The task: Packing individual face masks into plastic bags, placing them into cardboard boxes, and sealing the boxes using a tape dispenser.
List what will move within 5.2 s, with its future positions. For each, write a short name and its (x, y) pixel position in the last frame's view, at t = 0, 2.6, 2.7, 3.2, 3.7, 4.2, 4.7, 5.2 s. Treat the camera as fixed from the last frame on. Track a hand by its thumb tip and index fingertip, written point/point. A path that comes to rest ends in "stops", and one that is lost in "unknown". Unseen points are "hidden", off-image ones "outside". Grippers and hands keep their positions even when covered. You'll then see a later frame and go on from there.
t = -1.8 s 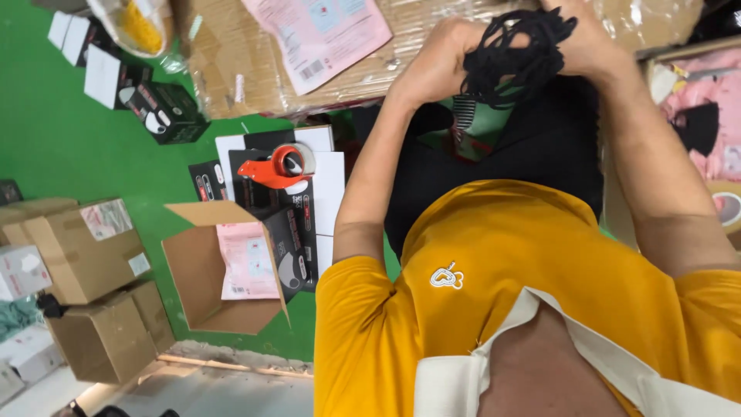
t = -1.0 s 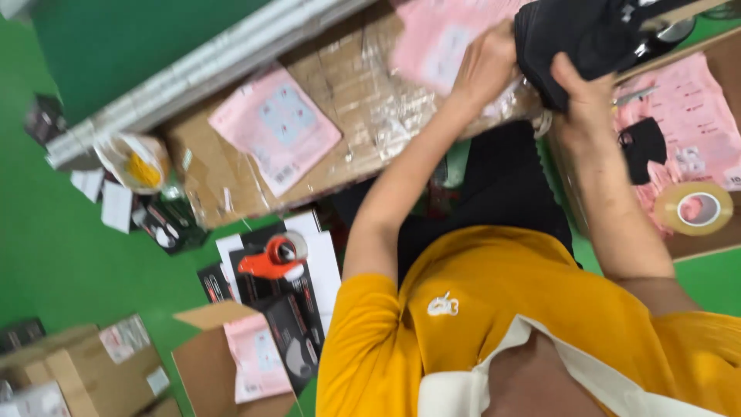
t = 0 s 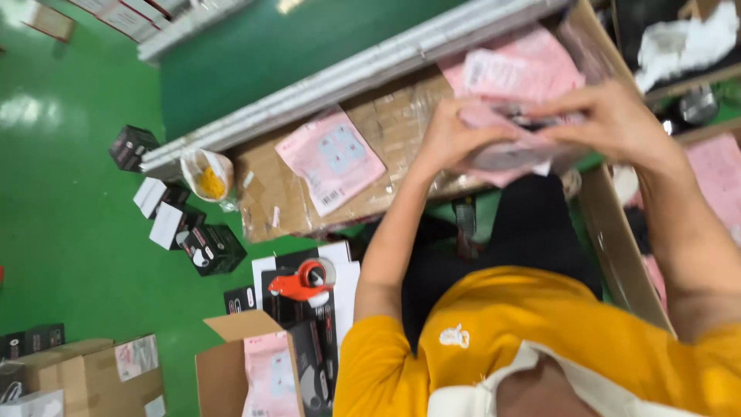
stack of black face masks: hidden outside (468, 79) (482, 110) (486, 119) (481, 125) (618, 105) (496, 102)
pink plastic mask bag: (507, 147) (369, 130) stops
left hand: (513, 138)/(513, 116) (452, 122)/(362, 44) (465, 118)/(386, 26) (483, 138)/(436, 77) (483, 144)/(443, 100) (471, 130)/(434, 105) (444, 150)/(445, 120) (508, 131)/(486, 103)
right hand: (541, 142)/(531, 123) (516, 14)/(477, 0) (492, 72)/(451, 60) (502, 121)/(489, 91) (497, 134)/(504, 108) (499, 134)/(509, 106) (558, 85)/(564, 66) (533, 100)/(534, 82)

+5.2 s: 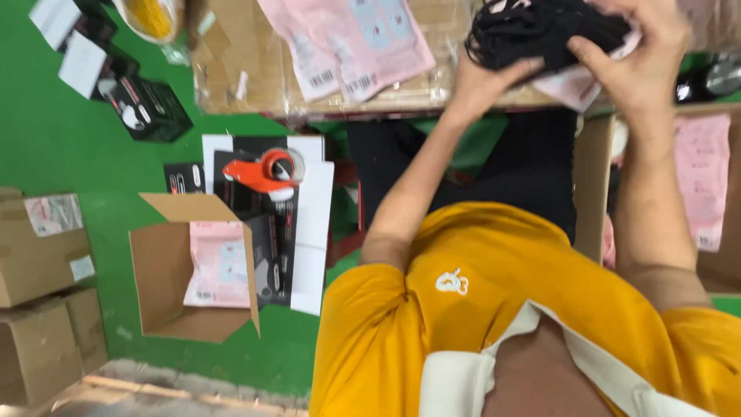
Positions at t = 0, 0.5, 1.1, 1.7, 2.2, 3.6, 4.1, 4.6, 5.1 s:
stack of black face masks: (542, 32) (581, 79) (699, 61) (603, 37) (594, 65) hidden hidden hidden hidden
pink plastic mask bag: (575, 83) (575, 83) (525, 12) (573, 80) (545, 131) (512, 95) (442, 23) (353, 5) (343, 16)
left hand: (541, 75)/(523, 28) (561, 91)/(572, 72) (576, 50)/(584, 32) (576, 33)/outside (573, 108)/(601, 15) (512, 38)/(519, 39) outside (380, 53)/(369, 20) outside
right hand: (591, 44)/(605, 19) (575, 61)/(626, 3) (658, 94)/(712, 58) (588, 62)/(619, 23) (590, 107)/(594, 70) (576, 68)/(589, 73) (444, 42)/outside outside outside

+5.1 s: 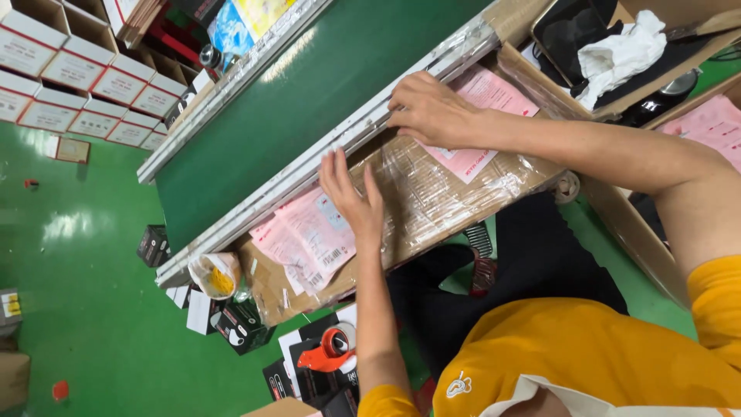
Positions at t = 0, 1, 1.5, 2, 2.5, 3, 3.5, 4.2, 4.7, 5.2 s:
stack of black face masks: hidden hidden hidden (443, 212) (453, 209) (436, 225) (508, 165) (475, 214) (586, 169) (594, 176)
pink plastic mask bag: (480, 116) (480, 116) (480, 116) (480, 116) (480, 116) (480, 116) (480, 116) (480, 116) (480, 116) (478, 181)
left hand: (364, 166)/(337, 148) (349, 100)/(310, 88) (360, 103)/(309, 85) (446, 226)/(396, 196) (466, 229)/(419, 200) (429, 235)/(400, 214) (417, 233)/(400, 205) (469, 232)/(454, 203) unknown

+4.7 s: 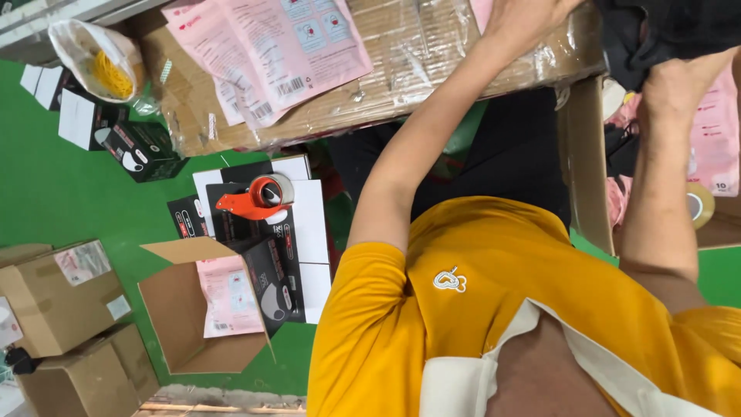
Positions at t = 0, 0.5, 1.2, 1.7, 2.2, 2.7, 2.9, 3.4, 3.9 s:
stack of black face masks: (666, 32) (668, 47) outside (582, 2) (530, 97) hidden hidden hidden hidden
pink plastic mask bag: (482, 14) (506, 15) outside (526, 90) (482, 148) (484, 122) (498, 107) (465, 111) (334, 31)
right hand: (654, 21)/(680, 2) (666, 44)/(698, 16) (611, 5)/outside (594, 53)/(584, 8) (539, 107)/(520, 92) (522, 85)/(524, 74) (537, 74)/(555, 73) (504, 71)/(523, 62) (392, 99)/(397, 32)

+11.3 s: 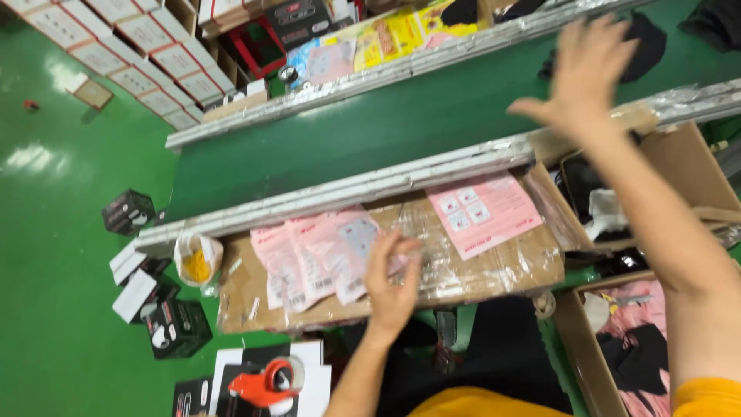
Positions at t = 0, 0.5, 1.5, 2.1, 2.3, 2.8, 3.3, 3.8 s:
stack of black face masks: (631, 49) (603, 56) (472, 280) (599, 337) (510, 259) (504, 260) (501, 290) (582, 254)
left hand: (414, 256)/(396, 233) (418, 243)/(405, 214) (481, 314)/(438, 248) (450, 348)/(440, 264) (427, 280)/(423, 245) (502, 317)/(470, 240) (502, 309)/(475, 251) (536, 246)/(539, 227)
right hand: (512, 106)/(570, 22) (563, 75)/(580, 49) (476, 286)/(477, 264) (549, 290)/(551, 261) (528, 254)/(527, 237) (522, 254)/(524, 241) (501, 302)/(521, 245) (571, 271)/(583, 255)

